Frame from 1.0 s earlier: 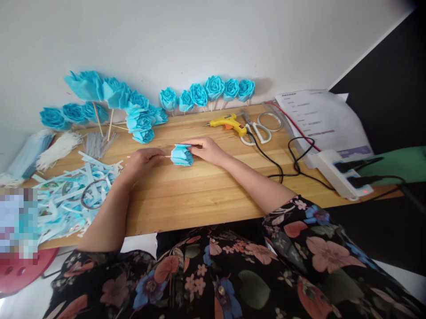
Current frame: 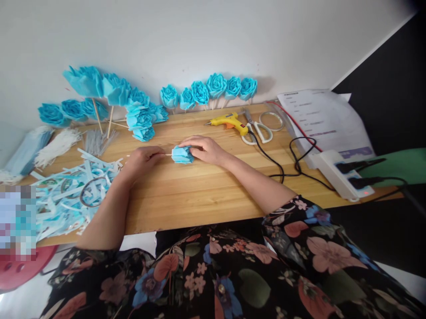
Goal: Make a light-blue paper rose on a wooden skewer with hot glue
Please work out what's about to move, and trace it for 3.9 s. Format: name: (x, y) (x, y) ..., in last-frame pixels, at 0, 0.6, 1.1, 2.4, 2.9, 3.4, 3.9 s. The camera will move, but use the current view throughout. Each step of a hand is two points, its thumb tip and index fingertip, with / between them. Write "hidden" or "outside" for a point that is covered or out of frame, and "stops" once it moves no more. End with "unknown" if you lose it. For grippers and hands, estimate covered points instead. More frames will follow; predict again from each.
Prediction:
left hand: (164, 154)/(165, 157) (169, 156)/(169, 151) (169, 154)/(172, 152) (174, 157)/(175, 160) (174, 157)/(175, 157) (174, 157)/(175, 150) (176, 156)/(178, 157)
right hand: (191, 150)/(177, 148) (188, 153)/(175, 147) (186, 155)/(180, 153) (186, 154)/(183, 158) (190, 154)/(179, 151) (190, 155)/(179, 146) (188, 154)/(182, 157)

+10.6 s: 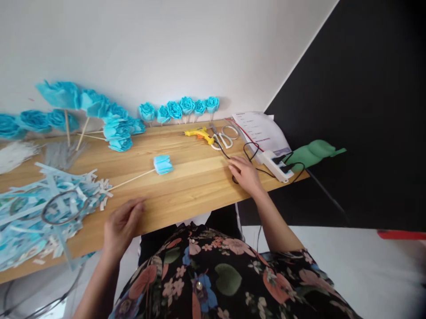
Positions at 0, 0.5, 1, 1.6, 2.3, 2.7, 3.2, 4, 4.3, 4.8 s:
light-blue paper rose on a wooden skewer: (162, 165) (162, 165) (169, 119) (176, 139) (188, 126) (188, 127) (191, 122) (186, 125) (184, 126) (176, 143)
left hand: (139, 205)/(143, 201) (146, 174)/(148, 170) (159, 137)/(158, 142) (169, 146)/(167, 153) (168, 152)/(170, 151) (167, 150)/(171, 152) unknown
right hand: (229, 165)/(225, 160) (185, 151)/(177, 145) (192, 116)/(180, 107) (176, 157)/(170, 109) (184, 130)/(188, 107) (183, 137)/(180, 110) (190, 125)/(183, 108) (187, 128)/(181, 109) (181, 136)/(178, 107) (173, 164)/(173, 106)

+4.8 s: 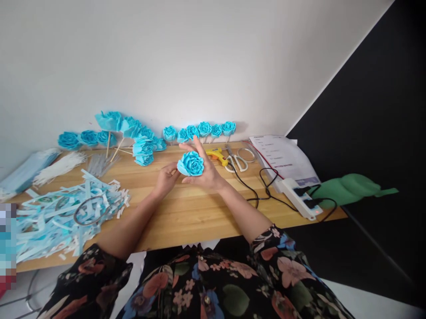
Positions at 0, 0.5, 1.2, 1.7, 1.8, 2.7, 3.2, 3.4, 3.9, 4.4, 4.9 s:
light-blue paper rose on a wooden skewer: (190, 164) (186, 160) (188, 162) (189, 158) (186, 154) (189, 167) (188, 169) (187, 165) (184, 170) (184, 171) (190, 164)
left hand: (185, 168)/(185, 171) (180, 167)/(181, 167) (175, 162)/(178, 162) (174, 161)/(176, 160) (173, 160)/(175, 160) (180, 169)/(181, 170) (180, 167)/(183, 167) (168, 157)/(172, 156) (179, 164)/(180, 165) (178, 164)/(180, 165) (181, 168)/(184, 163)
right hand: (184, 186)/(191, 133) (190, 182)/(192, 134) (196, 154)/(193, 151) (203, 150)/(197, 146) (204, 150)/(200, 137) (179, 181)/(178, 161) (180, 178)/(178, 159) (184, 170)/(182, 155) (183, 174)/(178, 158) (182, 175)/(178, 161) (180, 173)/(180, 155)

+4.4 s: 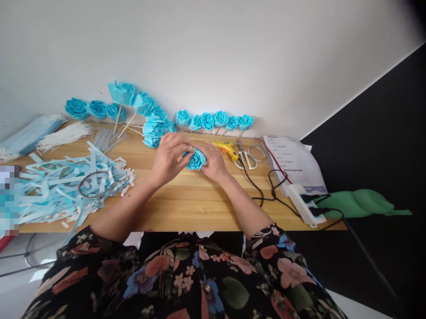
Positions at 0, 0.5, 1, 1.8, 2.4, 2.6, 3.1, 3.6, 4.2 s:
light-blue paper rose on a wooden skewer: (195, 159) (202, 153) (194, 149) stops
left hand: (192, 150)/(193, 152) (192, 156)/(195, 151) (183, 148)/(186, 151) (185, 149)/(187, 153) stops
right hand: (191, 163)/(189, 148) (191, 161)/(193, 142) (213, 146)/(208, 139) (203, 149)/(200, 149) (205, 150)/(202, 150) (207, 147)/(203, 148) (204, 148)/(202, 147) (209, 147)/(203, 144) (216, 140)/(214, 146)

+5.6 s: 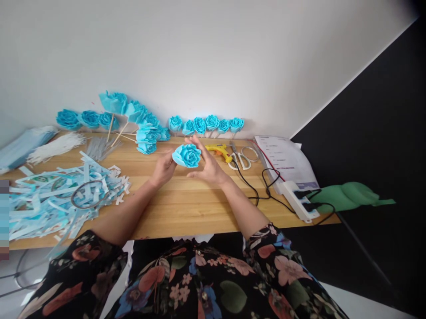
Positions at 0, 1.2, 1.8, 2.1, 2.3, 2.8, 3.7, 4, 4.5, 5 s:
light-blue paper rose on a wooden skewer: (187, 156) (192, 159) (193, 157) (195, 162) (192, 165) (190, 160) (189, 156) stops
right hand: (183, 178)/(187, 137) (185, 169)/(189, 143) (186, 164)/(185, 148) (191, 159)/(185, 153) (190, 161)/(183, 154) (185, 172)/(186, 140) (185, 170)/(194, 134) (183, 172)/(192, 139) (184, 173)/(191, 140) (185, 177)/(190, 141)

